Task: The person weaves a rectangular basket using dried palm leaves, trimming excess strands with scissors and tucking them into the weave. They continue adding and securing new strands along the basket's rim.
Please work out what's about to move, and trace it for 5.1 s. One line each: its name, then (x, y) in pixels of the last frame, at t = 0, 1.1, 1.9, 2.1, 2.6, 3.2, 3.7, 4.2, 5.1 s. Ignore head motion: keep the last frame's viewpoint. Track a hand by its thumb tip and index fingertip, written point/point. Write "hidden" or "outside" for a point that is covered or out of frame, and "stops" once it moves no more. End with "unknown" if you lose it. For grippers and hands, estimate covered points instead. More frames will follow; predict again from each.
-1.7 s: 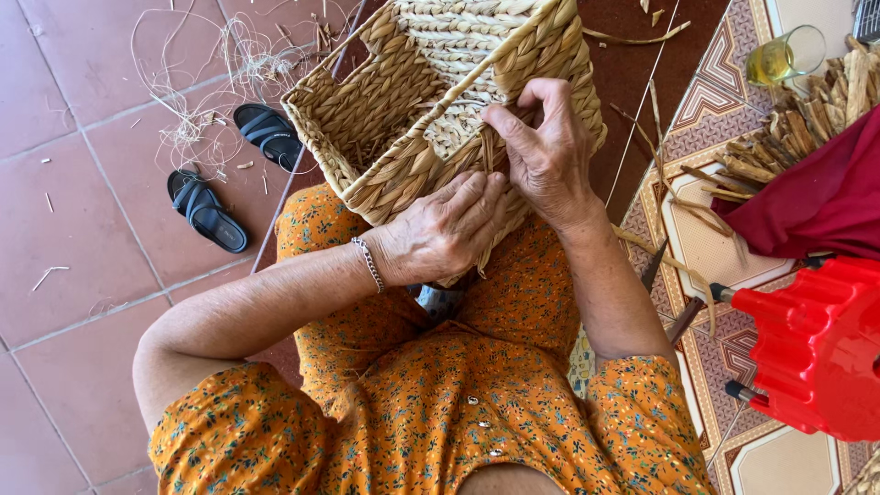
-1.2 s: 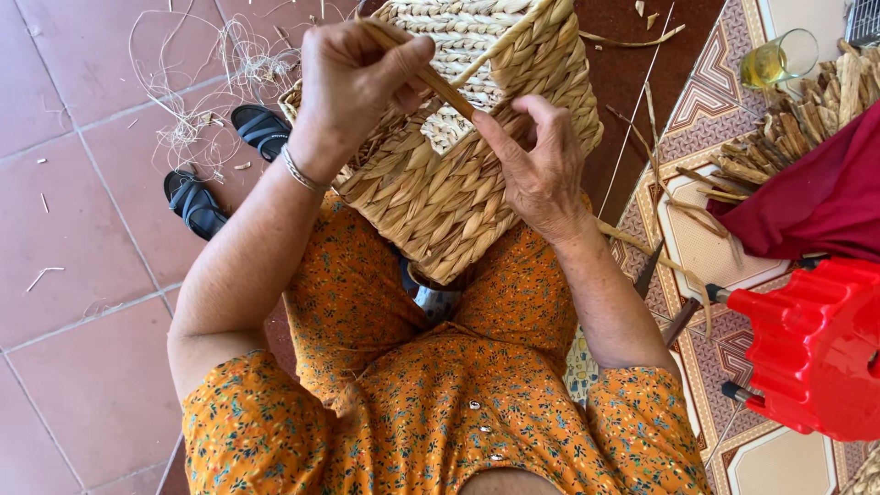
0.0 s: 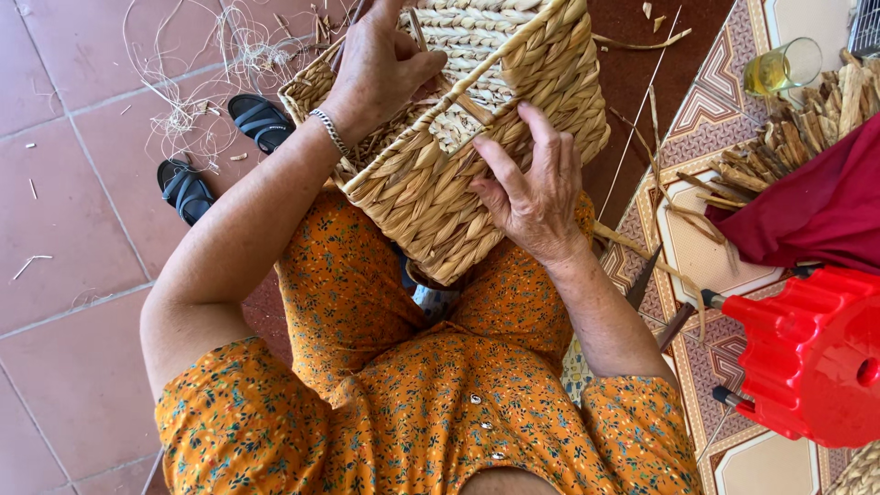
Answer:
dried palm leaf strand: (443, 85) (477, 104) (480, 105) (478, 106) (518, 201) (463, 189) (459, 114) (457, 111) (472, 116)
left hand: (436, 63)/(425, 15) (475, 134)/(489, 109) (474, 126)/(478, 98) (473, 124)/(483, 90) (473, 193)/(488, 157) (449, 167)/(457, 157) (427, 72)/(447, 53) (433, 77)/(428, 46) (465, 116)/(478, 101)
right hand: (472, 185)/(480, 134) (467, 182)/(481, 139) (487, 135)/(494, 138) (494, 135)/(496, 144) (547, 231)/(552, 240) (497, 141)/(492, 124) (463, 166)/(471, 117) (480, 170)/(487, 131) (471, 179)/(478, 145)

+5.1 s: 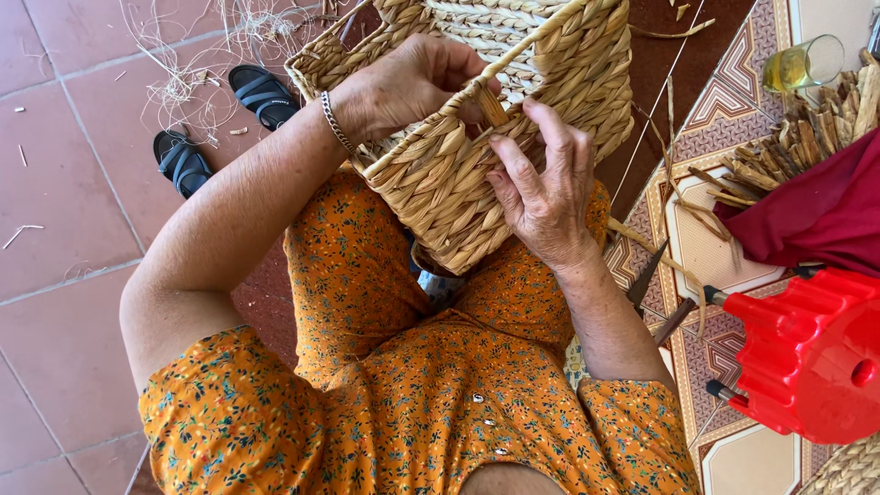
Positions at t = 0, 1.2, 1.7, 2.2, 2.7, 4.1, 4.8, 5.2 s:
dried palm leaf strand: (490, 106) (489, 111) (492, 113) (503, 141) (491, 115) (485, 158) (463, 82) (476, 104)
left hand: (483, 106)/(497, 90) (485, 122)/(504, 113) (482, 130)/(504, 102) (481, 127)/(505, 100) (481, 130)/(508, 93) (465, 144)/(494, 54) (484, 113)/(496, 49) (440, 115)/(483, 82)
right hand: (485, 172)/(495, 136) (498, 144)/(509, 141) (509, 140)/(517, 150) (527, 152)/(535, 156) (504, 136)/(508, 144) (472, 183)/(486, 199) (490, 143)/(489, 122) (463, 154)/(485, 117)

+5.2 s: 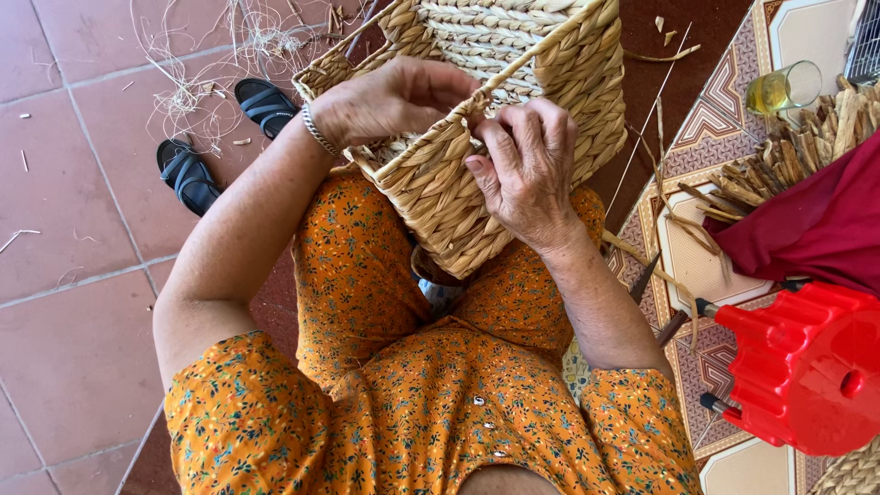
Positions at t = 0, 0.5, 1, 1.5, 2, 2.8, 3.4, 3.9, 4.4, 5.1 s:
dried palm leaf strand: (474, 113) (474, 109) (472, 124) (480, 127) (486, 127) (484, 131) (483, 134) (486, 135) stops
left hand: (440, 124)/(482, 92) (465, 101)/(481, 76) (460, 131)/(475, 119) (463, 124)/(478, 107) (471, 131)/(483, 119) (478, 140)/(488, 127) (473, 138)/(488, 105) (479, 142)/(495, 126) (475, 145)/(488, 140) (480, 133)/(492, 133)
right hand: (462, 160)/(483, 126) (490, 149)/(502, 120) (493, 152)/(496, 137) (494, 159)/(486, 157) (495, 172)/(487, 161) (494, 174)/(487, 160) (498, 175)/(489, 160) (502, 179)/(490, 163) (481, 165)/(501, 155) (498, 156)/(501, 167)

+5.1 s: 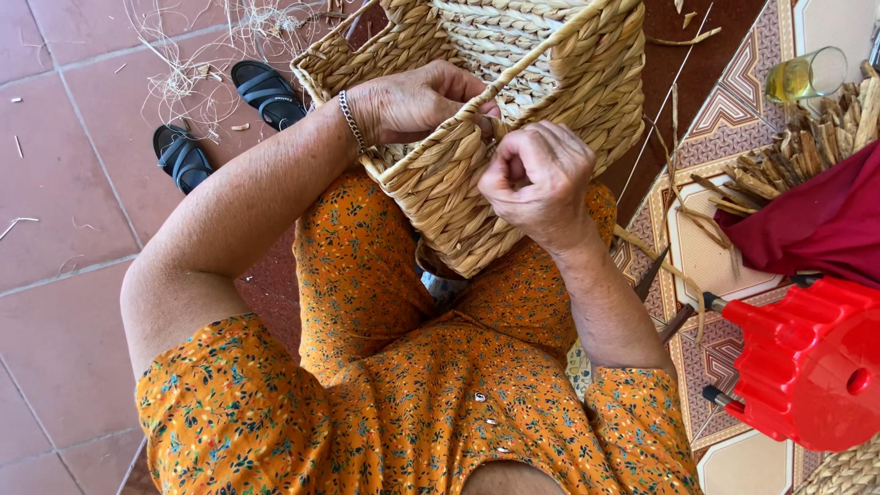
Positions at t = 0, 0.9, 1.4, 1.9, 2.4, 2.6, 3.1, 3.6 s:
woven rectangular basket: (472, 117) (477, 101) (481, 109) (473, 94) (473, 105) (470, 106) (468, 113) (470, 114)
dried palm leaf strand: (492, 132) (483, 171) (479, 153) (492, 130) (476, 103) (473, 105) (475, 120) (483, 123)
left hand: (486, 123)/(498, 124) (461, 89)/(461, 119) (468, 149)/(461, 140) (467, 126)/(473, 119) (463, 88)/(482, 80) (462, 116)/(472, 112) (455, 137)/(473, 121) (478, 123)/(493, 108)
right hand: (505, 148)/(508, 160) (494, 186)/(493, 190) (475, 174)/(483, 190) (510, 153)/(501, 151) (491, 147)/(485, 110) (488, 152)/(491, 118) (501, 169)/(482, 151) (502, 174)/(483, 150)

